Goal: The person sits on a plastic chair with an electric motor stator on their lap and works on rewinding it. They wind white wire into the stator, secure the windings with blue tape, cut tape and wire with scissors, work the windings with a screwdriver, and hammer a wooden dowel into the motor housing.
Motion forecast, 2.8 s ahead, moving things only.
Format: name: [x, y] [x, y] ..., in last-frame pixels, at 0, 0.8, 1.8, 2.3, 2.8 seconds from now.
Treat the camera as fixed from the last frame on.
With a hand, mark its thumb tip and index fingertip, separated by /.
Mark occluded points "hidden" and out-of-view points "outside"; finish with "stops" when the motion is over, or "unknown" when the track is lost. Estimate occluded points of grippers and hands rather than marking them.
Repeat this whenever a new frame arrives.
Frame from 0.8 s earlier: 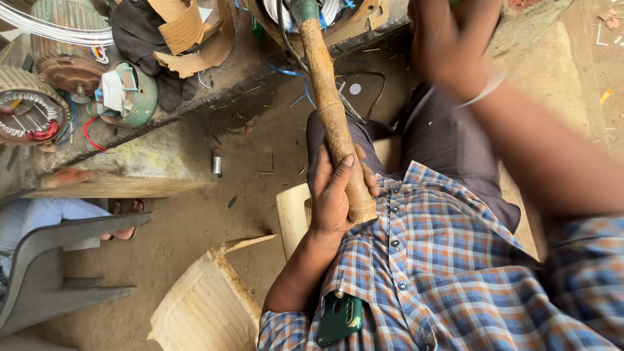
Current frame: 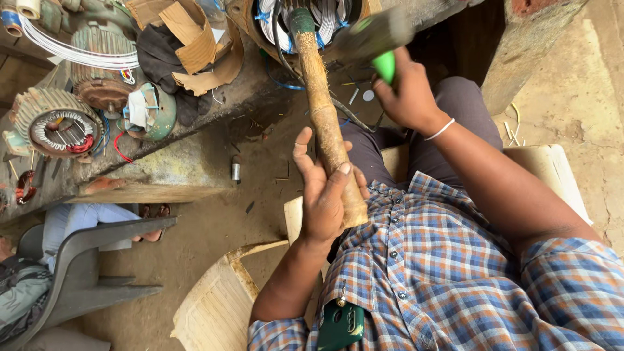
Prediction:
wooden-handled mallet: [325, 112] [307, 116] [315, 116] [317, 122] [310, 135]
hammer with green handle: [383, 57] [462, 49] [387, 72] [377, 79] [407, 91]
left hand: [345, 165]/[308, 127] [317, 172]/[292, 147] [332, 165]/[314, 137] [341, 168]/[322, 140] [323, 174]/[304, 161]
right hand: [377, 81]/[386, 48] [406, 56]/[422, 45] [369, 87]/[383, 68] [363, 90]/[368, 91] [414, 88]/[423, 85]

